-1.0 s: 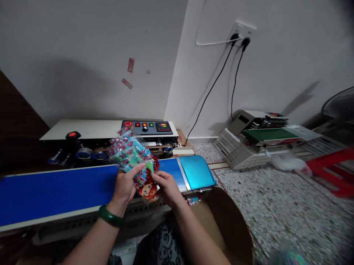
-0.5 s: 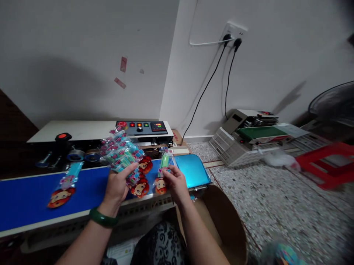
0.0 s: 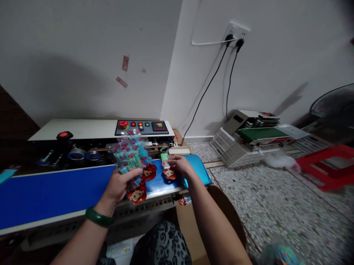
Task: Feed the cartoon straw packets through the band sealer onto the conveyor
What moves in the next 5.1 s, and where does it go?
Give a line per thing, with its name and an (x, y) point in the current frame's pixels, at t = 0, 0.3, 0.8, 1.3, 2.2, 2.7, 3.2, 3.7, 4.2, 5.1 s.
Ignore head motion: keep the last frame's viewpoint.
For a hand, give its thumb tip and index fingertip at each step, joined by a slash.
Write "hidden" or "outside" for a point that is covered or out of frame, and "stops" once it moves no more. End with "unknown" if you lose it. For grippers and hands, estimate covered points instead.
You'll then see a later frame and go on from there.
bunch of cartoon straw packets: (133, 163) (142, 168) (143, 170) (144, 174) (135, 170) (142, 172) (135, 172) (142, 174) (137, 173) (143, 171)
green cartoon straw packet: (168, 166) (145, 169) (84, 176) (84, 176) hidden hidden hidden hidden hidden hidden
blue cartoon straw packet: hidden hidden (162, 157) (174, 161) (174, 167) (139, 173) (78, 183) (78, 183) hidden hidden
blue cartoon straw packet: hidden hidden hidden hidden (151, 157) (161, 159) (175, 163) (139, 171) (84, 182) hidden
blue cartoon straw packet: hidden hidden hidden hidden hidden hidden hidden (158, 175) (173, 164) (90, 176)
left hand: (143, 169)/(140, 158) (149, 173)/(148, 163) (152, 172)/(150, 163) (154, 174)/(156, 167) (144, 171)/(145, 164) (151, 176)/(153, 168) (145, 173)/(145, 167) (150, 179)/(152, 167) (147, 172)/(147, 170) (150, 165)/(148, 157)
right hand: (167, 160)/(170, 159) (159, 165)/(157, 156) (160, 163)/(162, 160) (172, 164)/(170, 161) (171, 159)/(172, 159) (164, 157)/(158, 156) (172, 162)/(174, 161) (156, 170)/(154, 163) (170, 163)/(171, 163) (155, 168)/(154, 162)

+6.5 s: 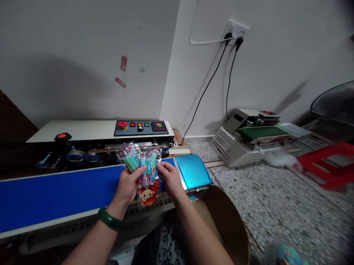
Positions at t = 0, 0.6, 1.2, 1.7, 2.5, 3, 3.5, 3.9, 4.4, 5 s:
bunch of cartoon straw packets: (142, 172) (138, 175) (145, 185) (143, 181) (140, 170) (139, 170) (144, 174) (138, 172) (142, 171) (139, 172)
green cartoon straw packet: hidden (170, 164) (166, 173) (176, 173) (124, 174) (124, 174) (124, 174) hidden hidden hidden
blue cartoon straw packet: hidden hidden hidden hidden (163, 173) (165, 168) (117, 178) (117, 178) (117, 178) hidden
blue cartoon straw packet: hidden hidden hidden hidden hidden hidden (155, 164) (171, 170) (159, 174) (156, 174)
left hand: (147, 165)/(145, 160) (147, 168)/(146, 157) (156, 184)/(160, 167) (154, 175)/(153, 167) (150, 166)/(147, 163) (148, 166)/(146, 161) (154, 171)/(153, 165) (147, 166)/(144, 162) (151, 166)/(149, 162) (147, 164)/(145, 162)
right hand: (159, 165)/(157, 165) (177, 163)/(177, 160) (172, 166)/(175, 153) (175, 167)/(178, 164) (161, 170)/(164, 167) (166, 158)/(169, 158) (154, 169)/(153, 164) (168, 163)/(170, 162) (155, 175)/(161, 172) (154, 179)/(155, 171)

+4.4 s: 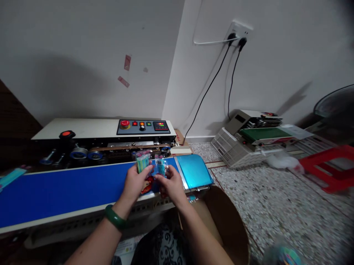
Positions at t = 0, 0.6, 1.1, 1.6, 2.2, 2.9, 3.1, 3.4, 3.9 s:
blue cartoon straw packet: (161, 172) (158, 173) (159, 180) (173, 174) (134, 177) (76, 180) (76, 180) (76, 180) hidden
blue cartoon straw packet: hidden hidden hidden hidden (151, 168) (175, 163) (163, 168) stops
green cartoon straw packet: hidden hidden hidden hidden hidden (145, 182) (145, 184) (152, 186) (178, 169)
left hand: (153, 165)/(151, 161) (149, 163)/(147, 161) (150, 165)/(149, 163) (148, 164)/(146, 162) (150, 165)/(149, 162) (151, 165)/(147, 162) (144, 160)/(148, 163) (153, 166)/(155, 165) (159, 172)/(161, 170)
right hand: (157, 174)/(162, 170) (156, 177)/(157, 170) (157, 176)/(157, 169) (171, 167)/(173, 163) (158, 168)/(156, 162) (173, 160)/(176, 160) (169, 156)/(170, 158) (150, 184)/(150, 180) (176, 164)/(178, 165)

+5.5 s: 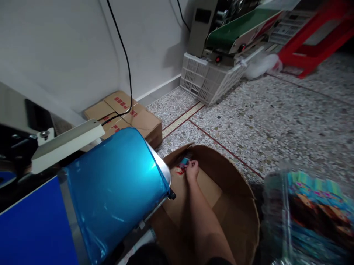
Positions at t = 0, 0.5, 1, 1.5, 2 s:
blue cartoon straw packet: (183, 165) (182, 164) outside hidden outside
right hand: (187, 160)/(187, 160) (183, 158)/(185, 156) outside unknown

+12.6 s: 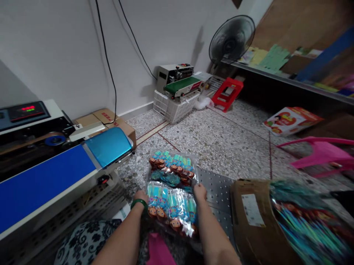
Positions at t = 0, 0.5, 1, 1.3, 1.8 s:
clear tray of stacked straw packets: (171, 191) (157, 187) stops
left hand: (149, 195)/(147, 193) (135, 200)/(133, 199) (134, 198)/(129, 197) (137, 196)/(132, 196) (140, 195)/(136, 195)
right hand: (195, 187)/(194, 187) (177, 184)/(176, 185) (182, 181)/(186, 182) (169, 200)/(177, 195) (173, 190)/(171, 187)

